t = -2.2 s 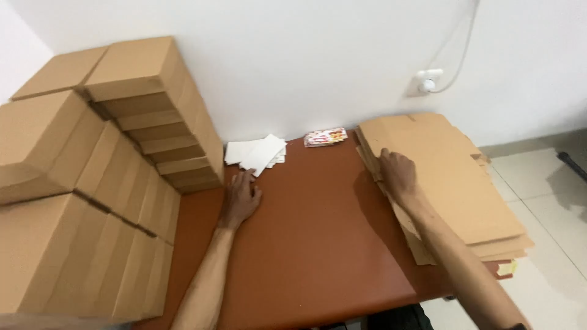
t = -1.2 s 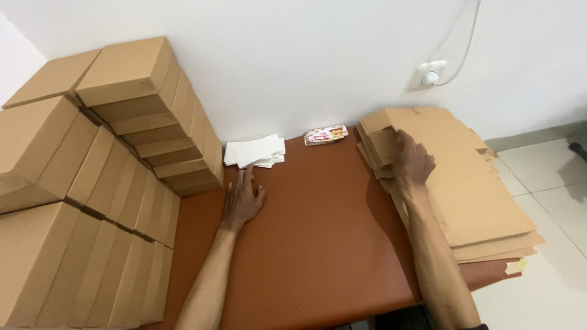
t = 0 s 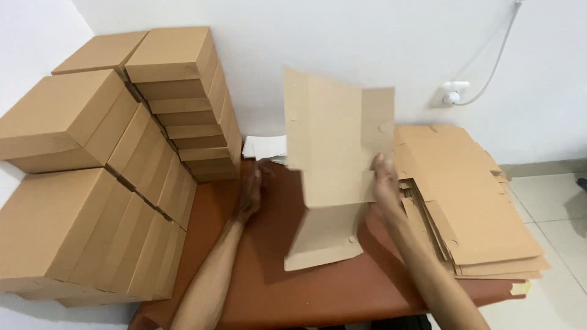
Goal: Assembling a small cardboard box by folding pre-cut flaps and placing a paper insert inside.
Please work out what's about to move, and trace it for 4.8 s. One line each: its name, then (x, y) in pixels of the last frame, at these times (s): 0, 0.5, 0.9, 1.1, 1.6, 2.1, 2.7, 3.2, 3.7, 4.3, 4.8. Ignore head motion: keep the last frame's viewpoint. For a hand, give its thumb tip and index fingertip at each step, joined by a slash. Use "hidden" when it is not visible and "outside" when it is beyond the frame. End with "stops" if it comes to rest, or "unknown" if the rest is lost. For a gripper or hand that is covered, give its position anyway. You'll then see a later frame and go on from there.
brown pre-cut cardboard box blank: (336, 174) (306, 177) (307, 175) (312, 176) (312, 181) stops
left hand: (255, 168)/(269, 159) (277, 173)/(273, 178) (268, 175)/(268, 176) (274, 176)/(268, 171) (285, 214)/(282, 165) (277, 228)/(274, 170) (279, 227)/(278, 172) (295, 224)/(284, 214) (288, 223)/(289, 212) (286, 217)/(280, 216) (289, 248)/(286, 242)
right hand: (378, 148)/(379, 158) (340, 176)/(346, 162) (344, 187)/(365, 148) (347, 185)/(361, 150) (348, 176)/(351, 167) (349, 178)/(347, 172) (341, 210)/(336, 208) (347, 234)/(339, 216) (321, 219)/(330, 217) (298, 225)/(289, 214) (297, 236)/(290, 215)

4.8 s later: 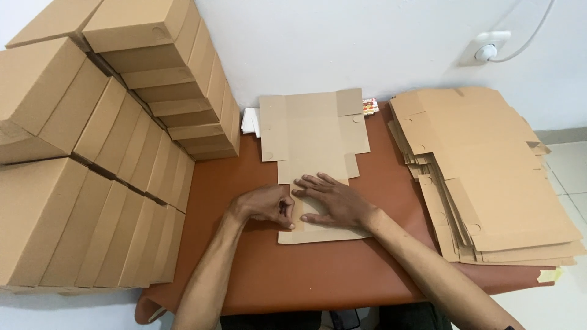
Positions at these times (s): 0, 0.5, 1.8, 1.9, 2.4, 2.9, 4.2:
left hand: (291, 230)/(289, 223) (305, 210)/(284, 203) (325, 227)/(308, 212) (327, 227)/(310, 213) (303, 236)/(310, 211) (305, 238)/(312, 220) (272, 238)/(306, 199)
right hand: (299, 219)/(292, 195) (320, 186)/(304, 169) (336, 230)/(331, 198) (331, 231)/(331, 197) (358, 234)/(334, 201) (370, 235)/(339, 198) (351, 240)/(332, 196)

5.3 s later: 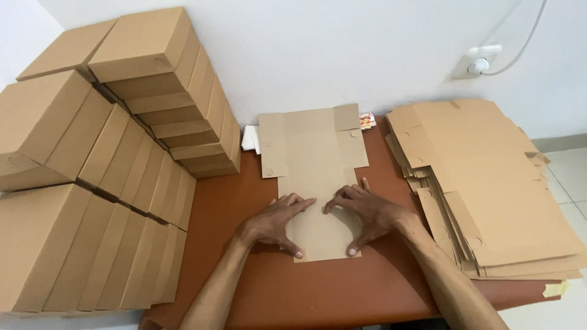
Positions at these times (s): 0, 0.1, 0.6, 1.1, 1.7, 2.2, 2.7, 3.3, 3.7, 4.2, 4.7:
left hand: (299, 263)/(314, 204) (300, 263)/(314, 203) (301, 263)/(316, 202) (283, 185)/(282, 173) (283, 183)/(280, 175) (270, 185)/(274, 174) (269, 182)/(270, 176) (292, 198)/(289, 173) (296, 194)/(300, 188) (277, 194)/(297, 182) (276, 192)/(283, 189)
right hand: (349, 262)/(329, 211) (347, 262)/(329, 211) (347, 260)/(327, 210) (341, 188)/(340, 172) (343, 180)/(337, 174) (338, 185)/(336, 175) (339, 185)/(336, 176) (338, 186)/(335, 179) (338, 184)/(335, 181) (347, 183)/(340, 185) (358, 189)/(352, 184)

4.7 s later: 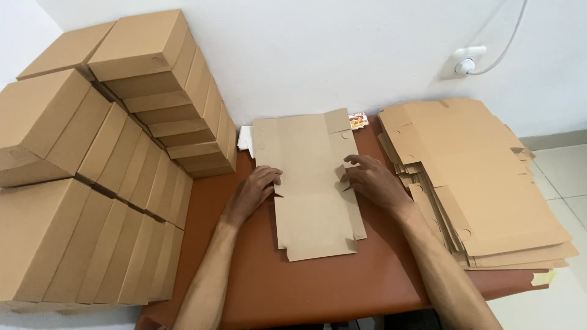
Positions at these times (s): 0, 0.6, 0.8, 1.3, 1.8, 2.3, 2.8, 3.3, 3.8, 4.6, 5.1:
brown pre-cut cardboard box blank: (309, 176) (318, 195) (316, 188) (317, 199) (317, 199) (315, 202) (310, 199) (313, 200) (313, 200) (317, 190) (317, 197)
left hand: (272, 190)/(278, 187) (285, 203)/(289, 194) (282, 195)/(283, 194) (289, 187)/(283, 175) (290, 185)/(267, 147) (293, 187)/(290, 176) (314, 200)/(291, 169) (303, 205)/(291, 174) (303, 211)/(294, 170) (277, 200)/(299, 188) (304, 205)/(305, 194)
right hand: (352, 186)/(346, 181) (340, 203)/(336, 193) (339, 191)/(346, 185) (343, 166)/(345, 158) (339, 179)/(349, 140) (334, 187)/(328, 167) (307, 209)/(309, 180) (316, 195)/(326, 166) (323, 182)/(335, 158) (363, 186)/(334, 176) (325, 194)/(319, 178)

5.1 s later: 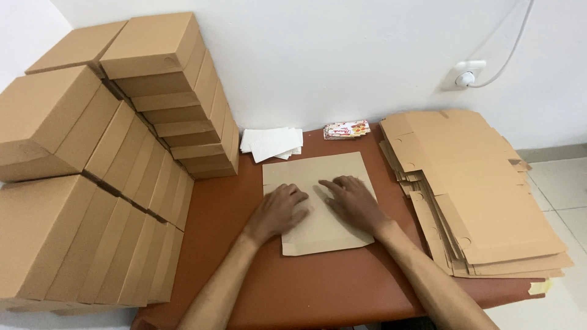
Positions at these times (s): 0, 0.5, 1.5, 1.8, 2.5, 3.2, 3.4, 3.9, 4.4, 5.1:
brown pre-cut cardboard box blank: (318, 202) (319, 201) (325, 220) (313, 211) (324, 221) (321, 215) (322, 216) (322, 217) (320, 215) (312, 215)
left hand: (306, 209)/(307, 199) (329, 224)/(317, 192) (333, 241)/(328, 220) (327, 234)/(313, 206) (301, 202)/(310, 194) (305, 196)/(310, 186) (320, 232)/(326, 218) (327, 239)/(330, 224) (321, 227)/(327, 216) (270, 217)/(279, 207)
right hand: (327, 199)/(321, 184) (316, 203)/(312, 182) (339, 179)/(343, 185) (333, 185)/(342, 192) (335, 195)/(332, 170) (348, 186)/(344, 162) (349, 198)/(342, 161) (351, 192)/(343, 161) (348, 193)/(339, 158) (342, 244)/(324, 210)

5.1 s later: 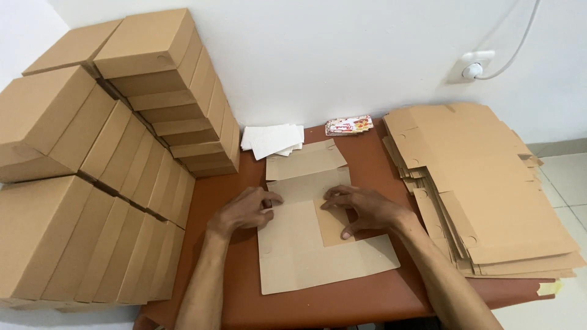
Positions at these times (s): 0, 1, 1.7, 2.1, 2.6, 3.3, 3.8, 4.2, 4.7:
brown pre-cut cardboard box blank: (314, 213) (315, 211) (315, 212) (314, 211) (314, 210) (313, 226) (356, 180) (345, 190) (323, 208)
left hand: (271, 215)/(280, 205) (284, 214)/(285, 204) (289, 249)/(292, 239) (294, 251)/(297, 232) (308, 227)/(304, 210) (287, 227)/(277, 225) (292, 216)/(299, 182) (303, 206)/(296, 161) (284, 198)/(291, 163)
right hand: (343, 243)/(325, 208) (317, 236)/(311, 218) (317, 239)/(311, 216) (315, 233)/(309, 204) (326, 221)/(326, 214) (344, 169)/(340, 178) (400, 154)/(389, 152) (395, 157)/(383, 154) (342, 190)/(349, 140)

